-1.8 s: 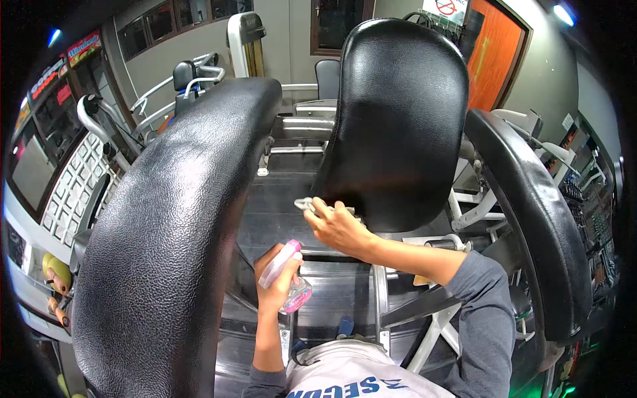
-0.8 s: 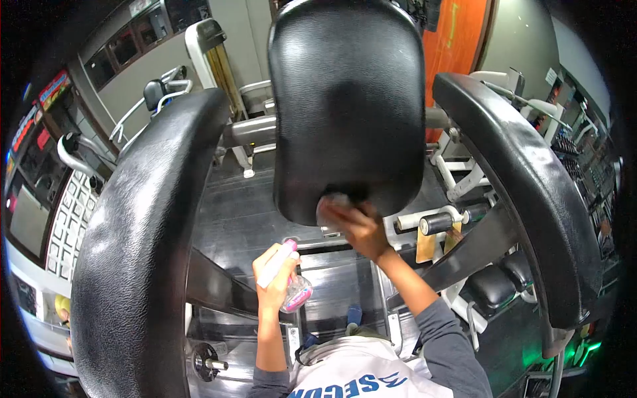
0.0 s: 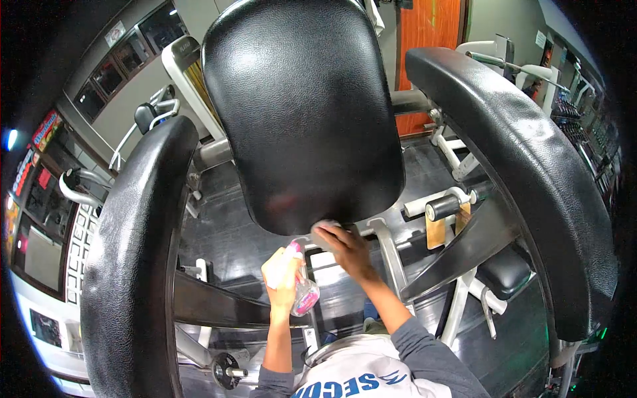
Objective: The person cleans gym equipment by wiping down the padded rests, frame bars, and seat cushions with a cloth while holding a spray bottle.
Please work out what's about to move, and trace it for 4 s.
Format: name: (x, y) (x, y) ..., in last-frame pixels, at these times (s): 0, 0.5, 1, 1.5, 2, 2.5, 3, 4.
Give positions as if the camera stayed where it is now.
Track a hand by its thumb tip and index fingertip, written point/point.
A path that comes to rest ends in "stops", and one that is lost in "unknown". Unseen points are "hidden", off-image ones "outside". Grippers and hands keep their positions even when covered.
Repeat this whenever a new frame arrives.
clear spray bottle with pink nozzle: (301, 282) (305, 279) (316, 273) (319, 272) (326, 269) (304, 277) (268, 296) (348, 229)
grey cleaning cloth: (326, 234) (343, 238) (357, 233) (383, 233) (390, 219) (351, 240) (331, 251) (426, 222)
left hand: (296, 254)/(301, 261) (301, 255)/(305, 261) (315, 249)/(317, 252) (319, 247)/(320, 249) (326, 245)/(326, 246) (296, 252)/(299, 255) (260, 276)/(263, 276) (368, 203)/(364, 208)
right hand: (334, 242)/(319, 226) (345, 239)/(336, 227) (357, 235)/(353, 220) (388, 221)/(391, 209) (395, 204)/(394, 195) (371, 224)/(366, 216) (339, 226)/(332, 236) (430, 213)/(431, 202)

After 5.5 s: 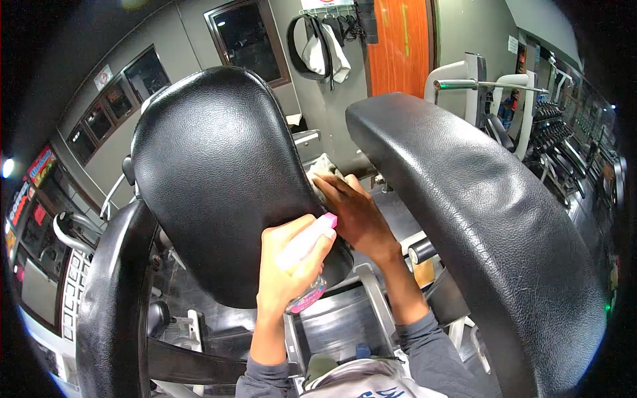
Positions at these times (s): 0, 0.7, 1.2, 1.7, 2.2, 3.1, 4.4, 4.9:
clear spray bottle with pink nozzle: (308, 264) (313, 268) (337, 257) (344, 253) (338, 246) (337, 254) (338, 264) (349, 262)
grey cleaning cloth: (323, 174) (361, 211) (377, 240) (357, 165) (344, 120) (369, 167) (412, 198) (450, 244)
left hand: (327, 238)/(329, 244) (331, 224)/(333, 232) (343, 182)/(346, 194) (351, 224)/(358, 230) (351, 236)/(352, 227) (352, 248)/(353, 238) (352, 264)/(357, 261) (364, 260)/(372, 259)
right hand: (339, 204)/(324, 174) (367, 227)/(364, 194) (379, 257)/(376, 221) (367, 182)/(364, 165) (350, 146)/(346, 139) (375, 177)/(368, 168) (413, 228)/(400, 187) (435, 276)/(433, 235)

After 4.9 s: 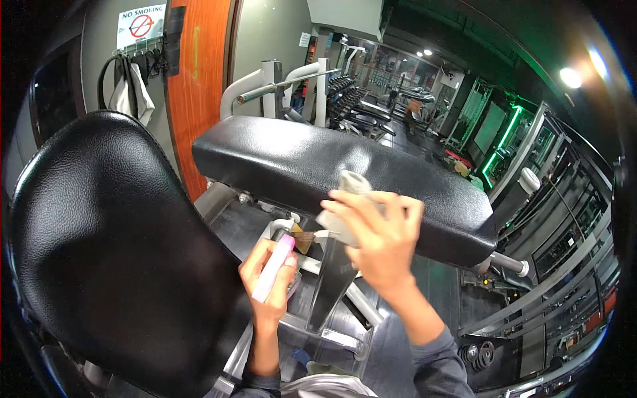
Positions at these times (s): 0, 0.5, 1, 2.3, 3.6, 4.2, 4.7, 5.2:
clear spray bottle with pink nozzle: (278, 270) (305, 263) (329, 259) (414, 292) (388, 296) (308, 299) (277, 307) (265, 296)
grey cleaning cloth: (346, 207) (410, 236) (455, 248) (461, 296) (425, 271) (398, 263) (356, 251) (293, 228)
left hand: (290, 259)/(292, 256) (322, 254)/(321, 250) (348, 256)/(347, 255) (428, 291)/(427, 286) (397, 293)/(397, 291) (317, 291)/(315, 287) (283, 303)/(282, 299) (279, 291)/(276, 286)
right hand: (347, 233)/(334, 207) (397, 256)/(401, 227) (441, 264)/(454, 236) (460, 300)/(475, 283) (420, 278)/(438, 265) (385, 267)/(398, 252) (349, 257)/(357, 238) (294, 232)/(296, 213)

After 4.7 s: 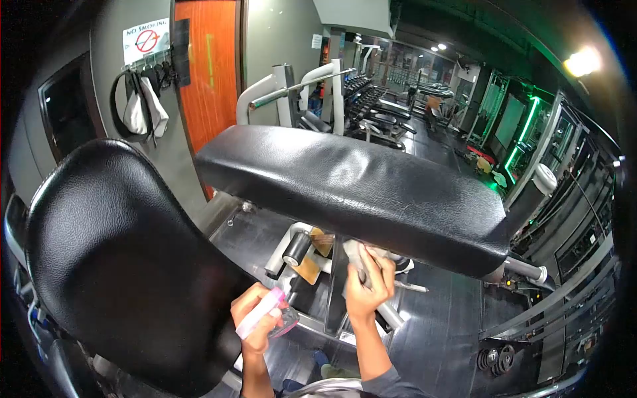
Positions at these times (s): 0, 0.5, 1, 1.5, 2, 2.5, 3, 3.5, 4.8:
clear spray bottle with pink nozzle: (271, 313) (260, 303) (262, 306) (318, 290) (312, 299) (304, 301) (302, 306) (302, 311) (301, 313)
grey cleaning cloth: (358, 259) (294, 235) (322, 248) (391, 289) (353, 258) (348, 266) (335, 271) (346, 281) (331, 283)
left hand: (275, 310)/(278, 305) (271, 299)/(273, 293) (278, 301)/(275, 291) (331, 278)/(327, 285) (320, 287)/(320, 290) (312, 284)/(312, 288) (310, 290)/(310, 294) (317, 301)/(312, 303) (313, 300)/(310, 305)
right hand: (352, 264)/(358, 245) (295, 239)/(295, 220) (325, 253)/(324, 238) (386, 293)/(393, 278) (350, 273)/(355, 258) (344, 277)/(348, 262) (332, 285)/(334, 268) (344, 292)/(345, 280) (329, 293)/(332, 281)

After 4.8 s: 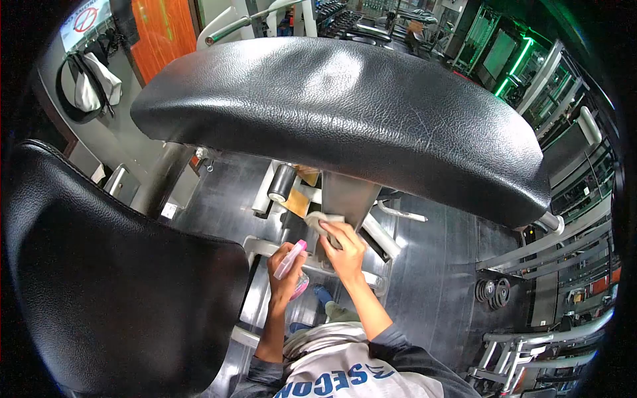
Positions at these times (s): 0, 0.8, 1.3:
grey cleaning cloth: (323, 227) (335, 251) (338, 258)
left hand: (305, 251)/(302, 256) (312, 256)/(309, 258) (318, 254)/(316, 257)
right hand: (323, 238)/(324, 224) (337, 256)/(337, 245) (337, 262)/(338, 253)

